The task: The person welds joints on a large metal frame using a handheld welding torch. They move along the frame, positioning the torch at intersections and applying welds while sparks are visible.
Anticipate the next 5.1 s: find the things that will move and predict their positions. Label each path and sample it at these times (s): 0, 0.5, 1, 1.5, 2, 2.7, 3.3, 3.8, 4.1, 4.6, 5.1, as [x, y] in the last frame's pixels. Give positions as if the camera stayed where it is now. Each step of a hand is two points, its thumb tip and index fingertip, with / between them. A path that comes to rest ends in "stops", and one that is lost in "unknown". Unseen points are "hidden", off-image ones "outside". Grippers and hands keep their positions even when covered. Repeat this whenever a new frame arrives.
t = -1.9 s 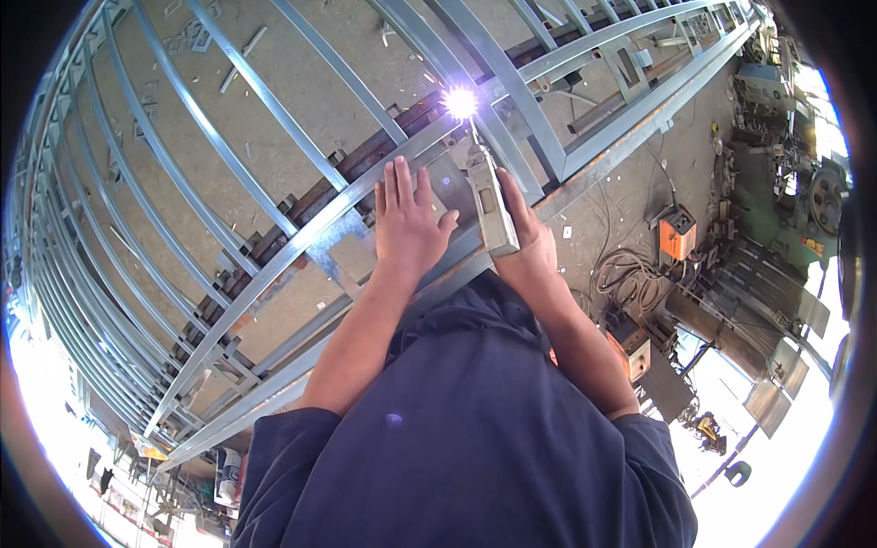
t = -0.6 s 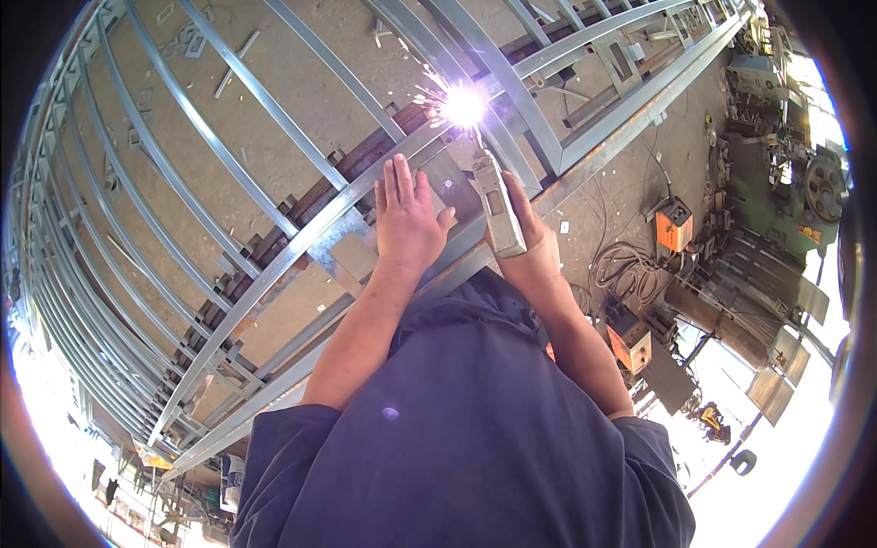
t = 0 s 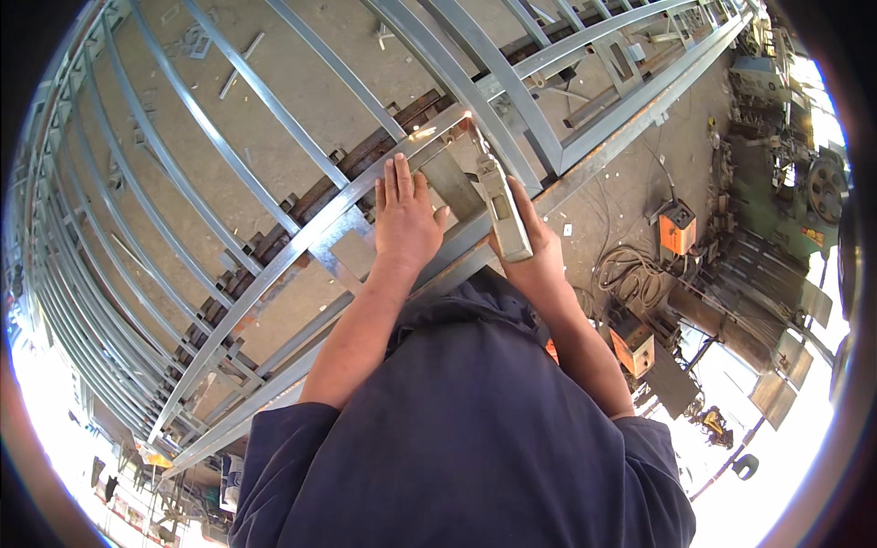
handheld metal welding torch with cable: [502, 207] [577, 258] [608, 259] [622, 236] [621, 237] [635, 224] [591, 184] [520, 131] [486, 148] [473, 155] [476, 150]
left hand: [440, 207]/[415, 172] [475, 198]/[451, 163] [496, 183]/[474, 178] [494, 186]/[472, 180] [493, 189]/[472, 183] [507, 181]/[486, 168] [535, 281]/[535, 267] [601, 322]/[596, 300] [589, 329]/[586, 306] [579, 332]/[587, 305] [579, 328]/[589, 301]
right hand: [493, 235]/[512, 178] [558, 275]/[589, 234] [590, 276]/[617, 239] [611, 255]/[627, 214] [610, 256]/[626, 214] [623, 244]/[629, 199] [772, 203]/[748, 178] [526, 162]/[555, 150] [490, 176]/[523, 161] [477, 185]/[516, 172] [479, 178]/[516, 166]

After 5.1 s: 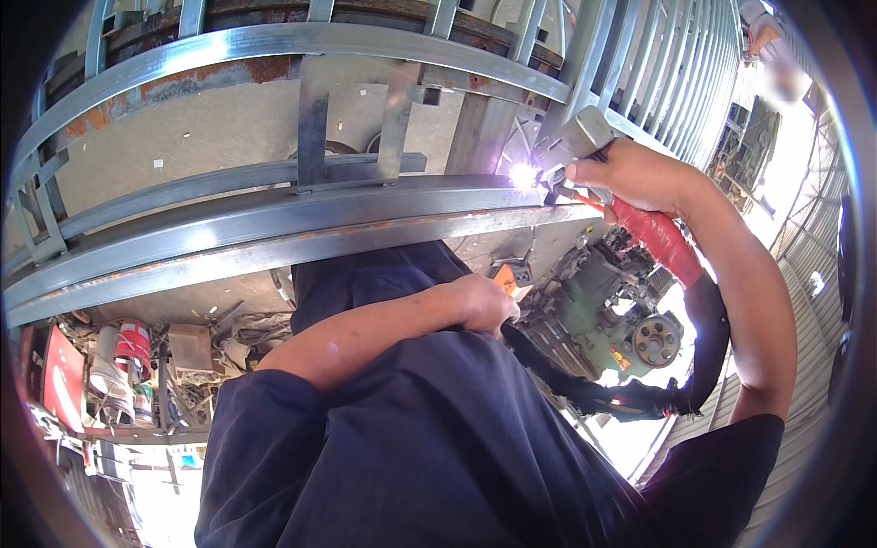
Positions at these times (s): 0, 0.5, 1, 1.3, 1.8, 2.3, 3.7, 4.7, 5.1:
handheld metal welding torch with cable: [573, 144] [576, 143] [580, 145] [583, 145] [585, 146] [594, 157] [559, 260] stops
left hand: [494, 343]/[504, 320] [503, 346]/[507, 320] [510, 350]/[509, 320] [513, 349]/[513, 320] [511, 346]/[518, 318] [511, 347]/[517, 315] [563, 264]/[547, 228] [559, 254]/[542, 225] [563, 256]/[545, 226]
right hand: [568, 170]/[579, 183] [571, 174]/[582, 185] [573, 175]/[581, 179] [574, 180]/[588, 185] [579, 179]/[588, 190] [591, 186]/[607, 193] [551, 277]/[569, 241] [555, 275]/[570, 239] [558, 275]/[573, 240]

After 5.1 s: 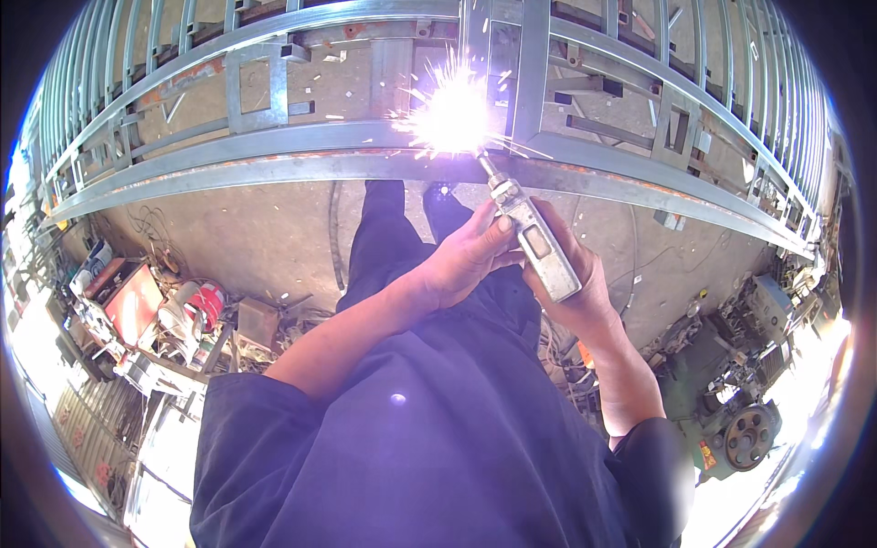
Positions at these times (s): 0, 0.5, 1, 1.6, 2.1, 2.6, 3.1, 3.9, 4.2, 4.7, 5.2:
handheld metal welding torch with cable: [532, 236] [535, 236] [535, 236] [539, 240] [542, 244] [549, 256] [539, 244] [531, 248] [532, 247] [534, 249] [536, 253]
left hand: [504, 215]/[523, 197] [506, 216]/[525, 198] [507, 216]/[525, 198] [514, 220]/[527, 200] [519, 226]/[526, 201] [524, 238]/[533, 208] [515, 226]/[530, 206] [508, 225]/[527, 208] [508, 225]/[527, 207] [510, 225]/[526, 207] [513, 230]/[526, 211]
right hand: [531, 263]/[539, 201] [530, 265]/[539, 201] [534, 265]/[540, 199] [536, 269]/[544, 204] [540, 275]/[546, 208] [547, 285]/[553, 218] [536, 277]/[544, 210] [534, 275]/[540, 211] [528, 279]/[540, 210] [529, 282]/[541, 213] [534, 283]/[544, 217]

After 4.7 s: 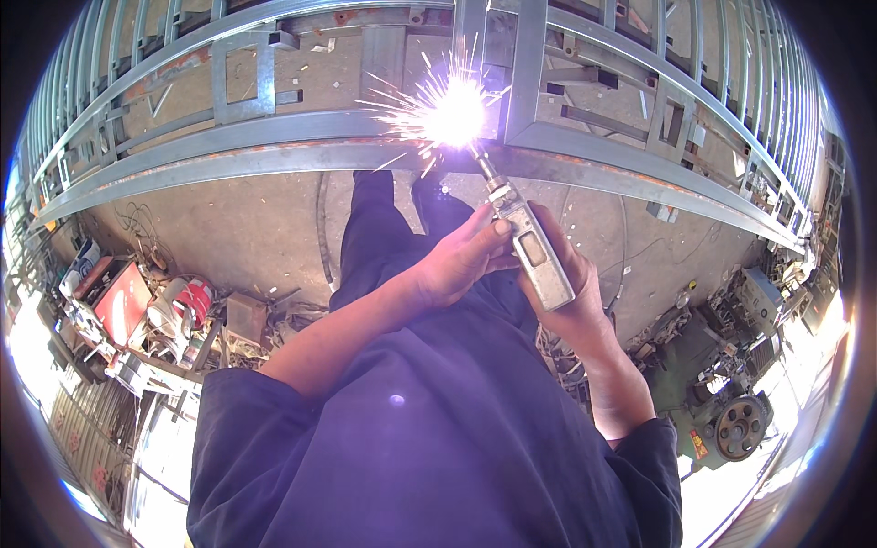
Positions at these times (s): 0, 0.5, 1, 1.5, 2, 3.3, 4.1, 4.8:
handheld metal welding torch with cable: [529, 241] [531, 245] [531, 245] [532, 248] [535, 251] [539, 254] [554, 260] [547, 252]
left hand: [505, 216]/[520, 198] [509, 221]/[520, 202] [508, 222]/[521, 202] [509, 224]/[524, 208] [515, 229]/[527, 211] [519, 233]/[528, 213] [533, 247]/[538, 210] [523, 230]/[534, 220]
right hand: [524, 274]/[536, 204] [528, 275]/[540, 208] [526, 277]/[538, 208] [529, 280]/[539, 212] [531, 284]/[539, 217] [535, 284]/[544, 219] [546, 286]/[561, 223] [543, 289]/[551, 220]

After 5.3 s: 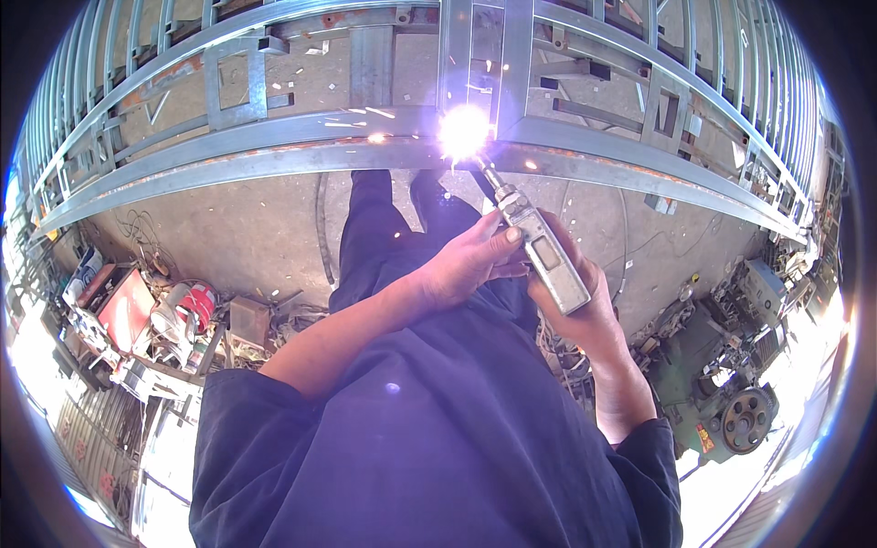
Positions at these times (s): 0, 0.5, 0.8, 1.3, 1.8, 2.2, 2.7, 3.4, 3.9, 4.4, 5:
handheld metal welding torch with cable: [541, 247] [541, 248] [567, 252] [700, 251] [625, 186] [563, 142] [554, 103] [559, 113] [575, 142] [580, 140] [572, 135]
left hand: [516, 225]/[526, 210] [517, 227]/[529, 213] [540, 248]/[543, 203] [567, 306]/[583, 268] [459, 33]/[453, 14] [479, 3]/outside [483, 8]/outside [469, 25]/outside [470, 9]/outside outside [473, 24]/outside
right hand: [538, 289]/[544, 214] [539, 286]/[543, 214] [551, 280]/[568, 215] [665, 321]/[656, 221] [589, 225]/[628, 164] [530, 170]/[574, 125] [518, 123]/[567, 88] [528, 135]/[572, 96] [545, 164]/[582, 130] [550, 160]/[588, 124] [539, 157]/[583, 123]

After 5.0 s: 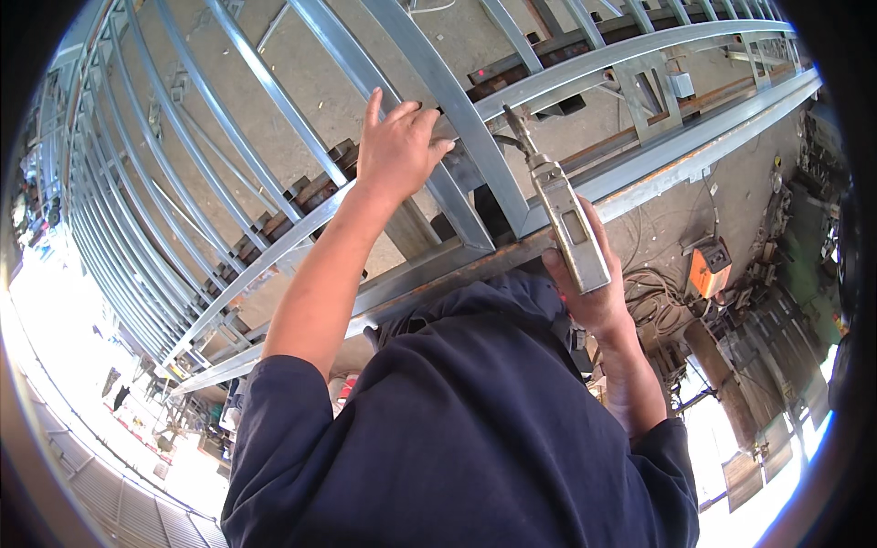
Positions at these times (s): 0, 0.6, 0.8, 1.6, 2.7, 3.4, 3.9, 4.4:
handheld metal welding torch with cable: [566, 221] [541, 222] [534, 215] [523, 210] [522, 212] [513, 224] [504, 219] [508, 218]
left hand: [446, 145]/[432, 117] [440, 132]/[420, 106] [440, 129]/[379, 81] [443, 130]/[364, 97] [443, 129]/[363, 96] [400, 136]/[365, 109] [425, 176]/[412, 178] [493, 240]/[500, 206]
right hand: [546, 259]/[572, 199] [526, 260]/[546, 198] [518, 255]/[538, 194] [509, 245]/[528, 182] [509, 249]/[529, 186] [497, 259]/[514, 197] [488, 252]/[506, 191] [491, 249]/[506, 190]

